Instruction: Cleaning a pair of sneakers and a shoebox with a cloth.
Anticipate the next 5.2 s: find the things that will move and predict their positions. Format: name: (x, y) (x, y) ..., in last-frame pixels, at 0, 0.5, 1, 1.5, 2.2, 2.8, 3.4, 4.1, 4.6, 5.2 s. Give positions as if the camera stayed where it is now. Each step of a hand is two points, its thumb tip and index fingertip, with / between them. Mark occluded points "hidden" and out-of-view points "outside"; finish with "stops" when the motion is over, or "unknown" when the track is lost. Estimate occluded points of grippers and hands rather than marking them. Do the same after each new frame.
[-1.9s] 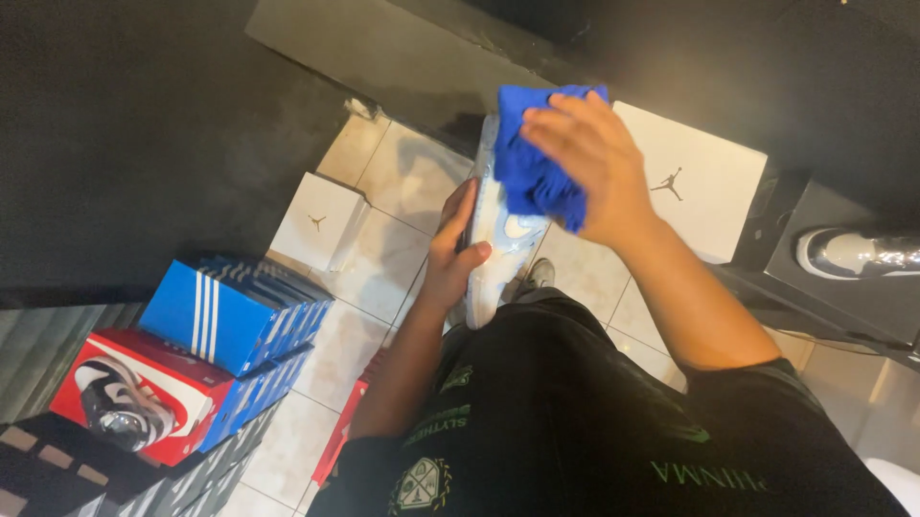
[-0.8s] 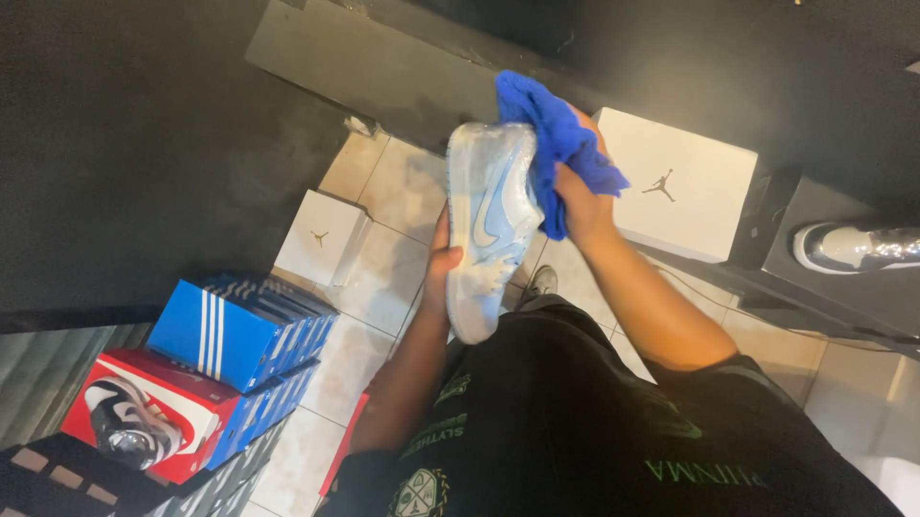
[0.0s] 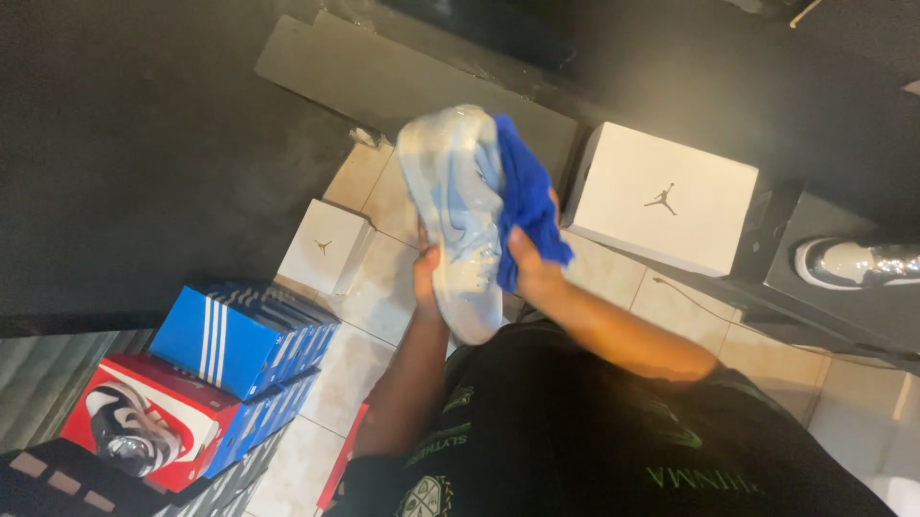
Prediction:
light blue and white sneaker: (460, 223) (462, 245) (467, 218) (462, 209) (435, 180) (462, 202) (454, 217) (485, 238) (468, 260) (475, 220)
blue cloth: (528, 198) (496, 202) (535, 192) (516, 182) (480, 242) (532, 230) (520, 251) (548, 203) (514, 194) (523, 259)
left hand: (436, 247)/(424, 198) (462, 256)/(445, 197) (457, 238)/(434, 187) (458, 227)/(427, 186) (432, 226)/(390, 188) (442, 226)/(419, 182) (431, 234)/(437, 197) (510, 306)/(446, 206) (476, 327)/(465, 238) (462, 224)/(431, 192)
right hand: (503, 210)/(526, 157) (478, 266)/(462, 208) (520, 200)/(524, 171) (497, 217)/(523, 145) (473, 277)/(463, 239) (511, 245)/(530, 187) (508, 282)/(512, 214) (547, 228)/(527, 164) (512, 232)/(495, 170) (513, 277)/(526, 211)

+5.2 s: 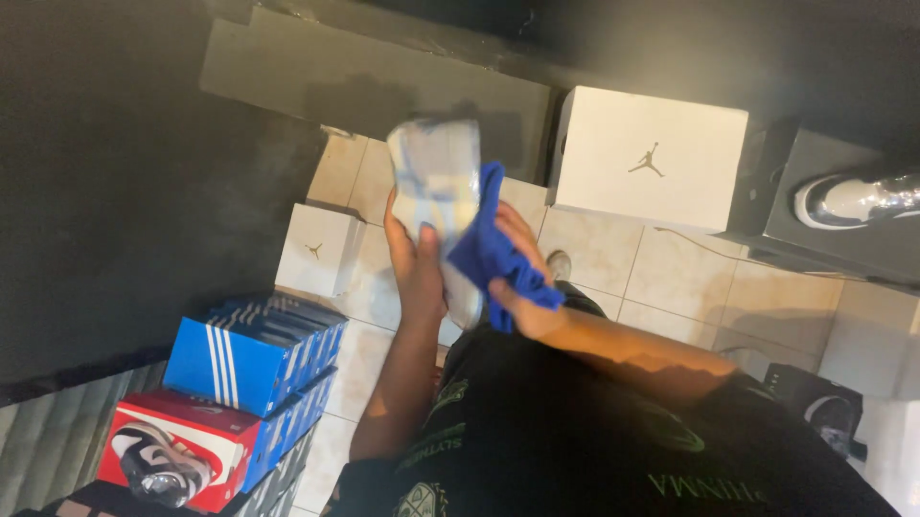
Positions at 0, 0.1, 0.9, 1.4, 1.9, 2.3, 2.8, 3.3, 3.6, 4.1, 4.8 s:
light blue and white sneaker: (443, 213) (436, 210) (411, 186) (433, 189) (423, 180) (430, 164) (433, 171) (482, 196) (519, 190) (664, 197) (646, 174)
blue cloth: (493, 251) (478, 244) (438, 253) (432, 270) (432, 266) (412, 250) (413, 255) (460, 189) (550, 306) (639, 276) (649, 274)
left hand: (428, 220)/(394, 188) (417, 216)/(391, 197) (409, 218)/(416, 191) (388, 249)/(406, 225) (383, 263)/(408, 239) (384, 260)/(417, 238) (410, 226)/(454, 208) (435, 199)/(489, 199) (494, 175)/(484, 153) (647, 193)/(647, 128) (649, 180)/(644, 120)
right hand: (485, 272)/(491, 200) (472, 277)/(480, 213) (454, 312)/(409, 262) (444, 300)/(408, 294) (435, 295)/(411, 294) (425, 280)/(386, 265) (425, 295)/(392, 270) (446, 225)/(440, 210) (558, 319)/(548, 280) (669, 270)/(682, 245) (680, 253)/(679, 237)

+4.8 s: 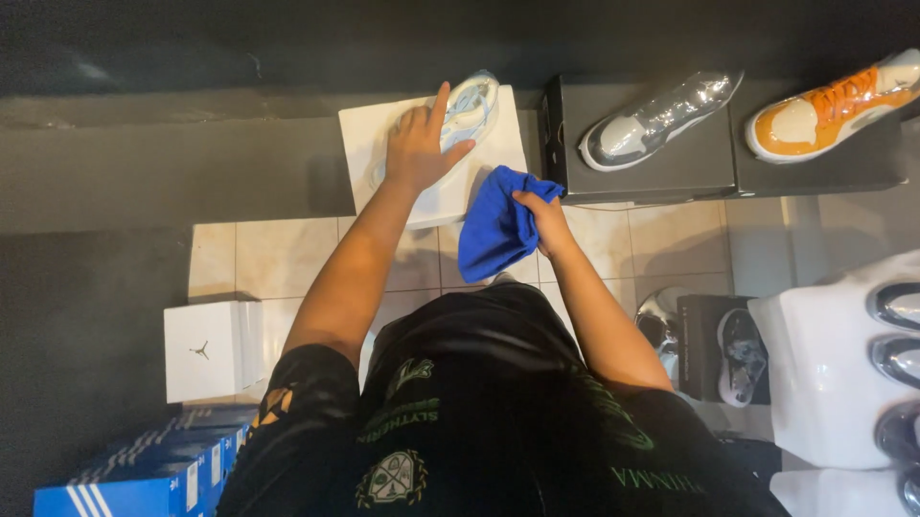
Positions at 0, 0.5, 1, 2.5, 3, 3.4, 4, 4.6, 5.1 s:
light blue and white sneaker: (448, 129) (480, 254) stops
blue cloth: (500, 223) (497, 228) (492, 222) (398, 244) (316, 387) (383, 461) (393, 468) (435, 495) (379, 494)
white shoebox with gold Jordan logo: (200, 352) (200, 352) (200, 352) (200, 352) (200, 352) (200, 352) (200, 352) outside outside
white shoebox with dark Jordan logo: (434, 155) (420, 146) (433, 132) (482, 263) stops
left hand: (467, 139)/(440, 87) (344, 157)/(338, 152) (358, 137)/(353, 131) (379, 238)/(365, 209) outside unknown
right hand: (515, 195)/(513, 182) (494, 221)/(493, 187) (491, 206)/(491, 174) (389, 220)/(370, 222) (305, 367)/(299, 372) (363, 460)/(369, 456) (389, 474)/(388, 467) (429, 497)/(430, 491) (366, 497)/(366, 479)

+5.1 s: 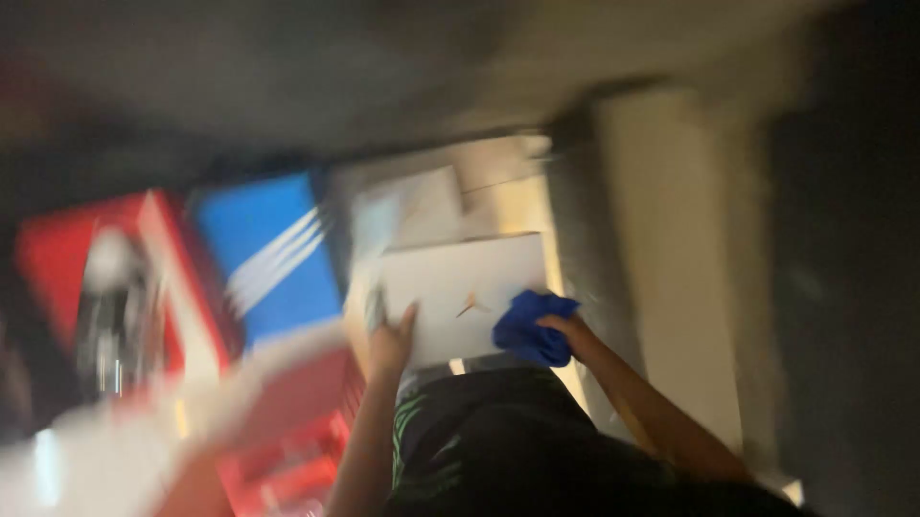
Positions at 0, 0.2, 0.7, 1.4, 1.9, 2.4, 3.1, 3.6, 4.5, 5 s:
blue cloth: (533, 326) (619, 303) (776, 377) (829, 348) outside outside outside outside outside outside
white shoebox with gold Jordan logo: (466, 300) (560, 252) (849, 308) (912, 287) outside stops
left hand: (414, 303)/(379, 291) (500, 239)/(461, 225) (876, 232)/(824, 193) outside/(894, 161) outside outside (899, 122)/(865, 125) outside outside (912, 184)/outside
right hand: (534, 316)/(536, 300) (635, 300)/(632, 281) (807, 391)/(803, 375) (859, 366)/(836, 353) (887, 308)/outside (909, 278)/outside outside outside outside outside

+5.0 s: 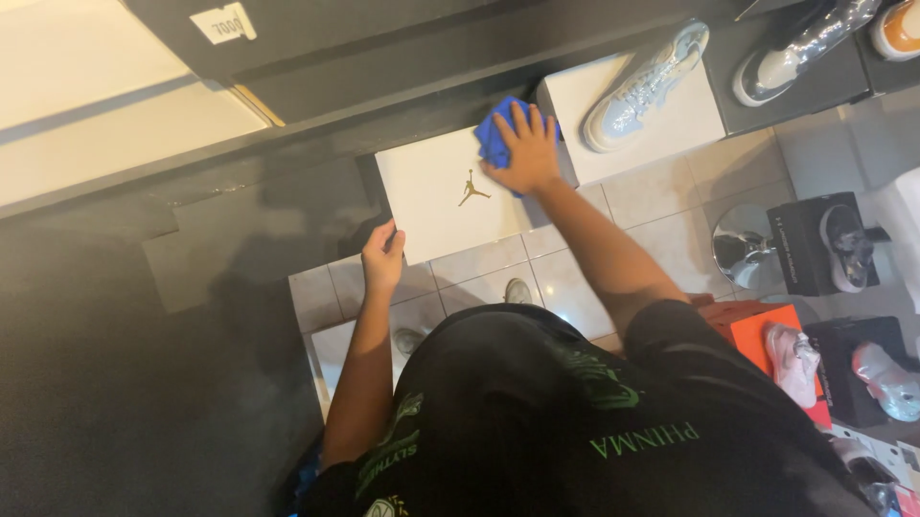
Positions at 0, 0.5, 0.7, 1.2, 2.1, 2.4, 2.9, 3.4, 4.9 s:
blue cloth: (509, 136) (460, 141) (413, 200) (399, 193) (424, 163) (490, 150) (505, 142) (506, 140) (448, 171)
left hand: (402, 231)/(394, 221) (396, 232)/(389, 222) (396, 230)/(388, 220) (362, 225)/(392, 217) (369, 225)/(379, 214) (386, 235)/(379, 217) (384, 228)/(376, 215) (378, 233)/(371, 214) (386, 234)/(381, 208)
right hand: (481, 173)/(490, 119) (442, 183)/(440, 131) (410, 238)/(390, 192) (395, 229)/(378, 185) (420, 202)/(409, 152) (472, 194)/(467, 143) (482, 181)/(482, 130) (485, 182)/(484, 130) (429, 204)/(429, 160)

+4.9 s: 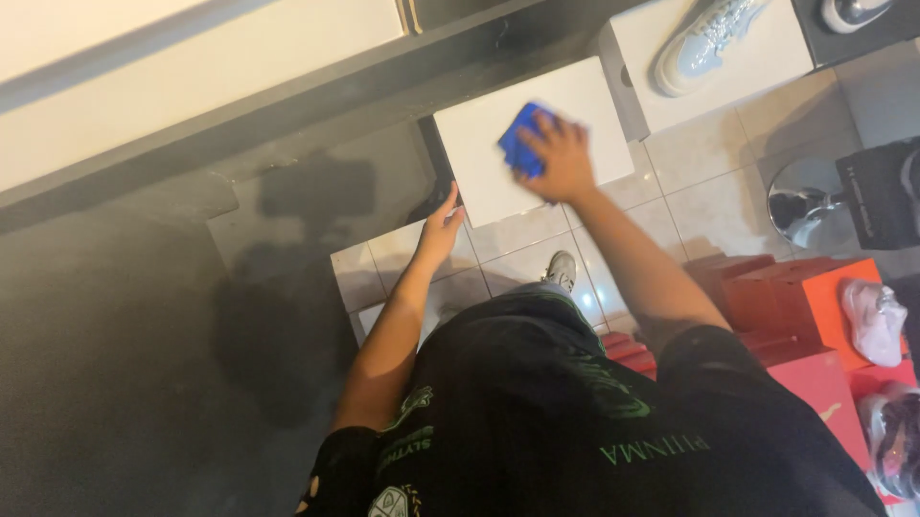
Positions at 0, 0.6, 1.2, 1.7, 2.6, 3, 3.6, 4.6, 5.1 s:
blue cloth: (530, 141) (569, 90) (522, 110) (506, 109) (505, 87) (458, 95) (492, 78) (551, 74) (492, 84)
white shoebox with gold Jordan logo: (533, 141) (533, 141) (533, 141) (531, 161) (526, 159) (532, 160) (532, 151) (524, 154) (532, 154)
left hand: (460, 209)/(454, 184) (454, 194)/(445, 184) (443, 200)/(437, 188) (461, 185)/(434, 173) (460, 179)/(442, 159) (459, 177)/(443, 155) (458, 171)/(443, 150) stops
right hand: (509, 176)/(510, 130) (544, 134)/(547, 83) (524, 160)/(510, 108) (497, 134)/(499, 93) (485, 107)/(505, 108) (438, 103)/(458, 109) (469, 98)/(489, 107) (523, 92)/(533, 90) (467, 97)/(481, 105)

